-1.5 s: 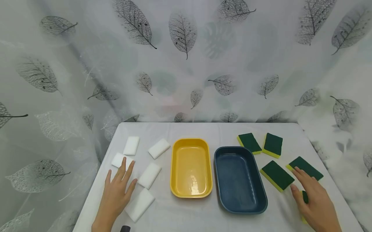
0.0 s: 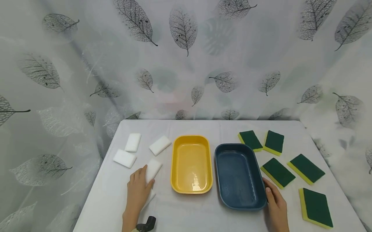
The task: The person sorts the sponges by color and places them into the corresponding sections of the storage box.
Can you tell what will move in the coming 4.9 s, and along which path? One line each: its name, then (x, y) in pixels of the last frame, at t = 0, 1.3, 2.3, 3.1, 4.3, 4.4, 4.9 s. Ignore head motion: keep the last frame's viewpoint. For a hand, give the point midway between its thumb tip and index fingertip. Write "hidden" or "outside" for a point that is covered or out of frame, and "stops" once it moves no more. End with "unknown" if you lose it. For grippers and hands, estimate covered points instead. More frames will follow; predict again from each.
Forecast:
white sponge: (152, 170) (188, 169) (232, 181) (238, 191) (237, 197) stops
left hand: (151, 173) (187, 173) (229, 187) (236, 193) (233, 194) (234, 193) (234, 184)

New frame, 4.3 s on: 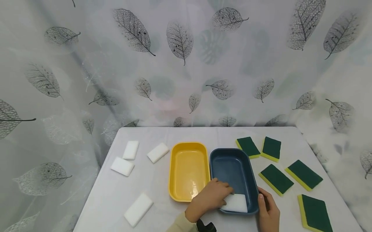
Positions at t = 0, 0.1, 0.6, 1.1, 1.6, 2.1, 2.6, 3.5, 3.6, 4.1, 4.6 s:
white sponge: (138, 209) (138, 209) (138, 209) (138, 209) (138, 209) (138, 209) (140, 208) (143, 206) (143, 206) (145, 202) (154, 191)
left hand: (231, 199) (232, 199) (231, 190) (193, 184) (177, 188) (163, 190) (149, 196) (146, 198) (146, 198) (143, 187) (151, 176)

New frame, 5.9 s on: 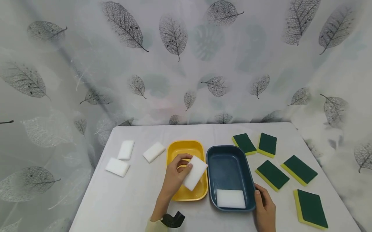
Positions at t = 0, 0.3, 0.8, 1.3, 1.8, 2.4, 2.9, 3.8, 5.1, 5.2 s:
white sponge: (195, 173) (206, 169) (224, 173) (231, 177) (233, 183) (234, 184) (234, 182) (236, 182) (230, 181) (230, 181)
left hand: (194, 161) (206, 159) (227, 167) (237, 169) (239, 175) (237, 183) (241, 190) (242, 184) (172, 154) (169, 152)

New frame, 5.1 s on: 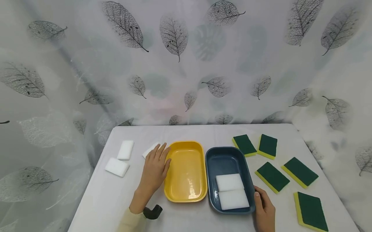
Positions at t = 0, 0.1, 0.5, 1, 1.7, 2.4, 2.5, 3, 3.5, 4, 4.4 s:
white sponge: (150, 150) (150, 150) (150, 150) (150, 150) (158, 151) (156, 147) (158, 144) (168, 139) (184, 142) (203, 148) (215, 152)
left hand: (172, 154) (168, 153) (161, 150) (157, 154) (157, 154) (154, 151) (156, 148) (166, 144) (182, 147) (202, 153) (214, 156)

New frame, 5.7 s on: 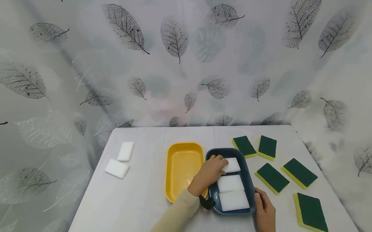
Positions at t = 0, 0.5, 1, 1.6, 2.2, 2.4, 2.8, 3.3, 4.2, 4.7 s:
left hand: (229, 168) (229, 175) (229, 175) (227, 168) (185, 159) (172, 161) (152, 163) (129, 164) (115, 169) (113, 170)

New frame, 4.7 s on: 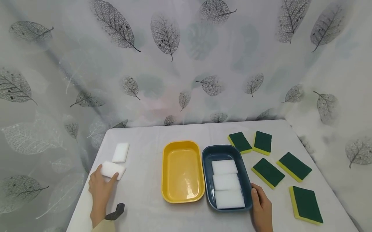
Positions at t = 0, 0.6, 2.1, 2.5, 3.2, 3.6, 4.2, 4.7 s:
white sponge: (113, 170) (108, 174) (141, 155) (161, 152) (195, 153) (212, 157) (227, 169) (226, 170)
left hand: (108, 172) (98, 176) (134, 161) (154, 156) (186, 154) (202, 157) (218, 166) (218, 166)

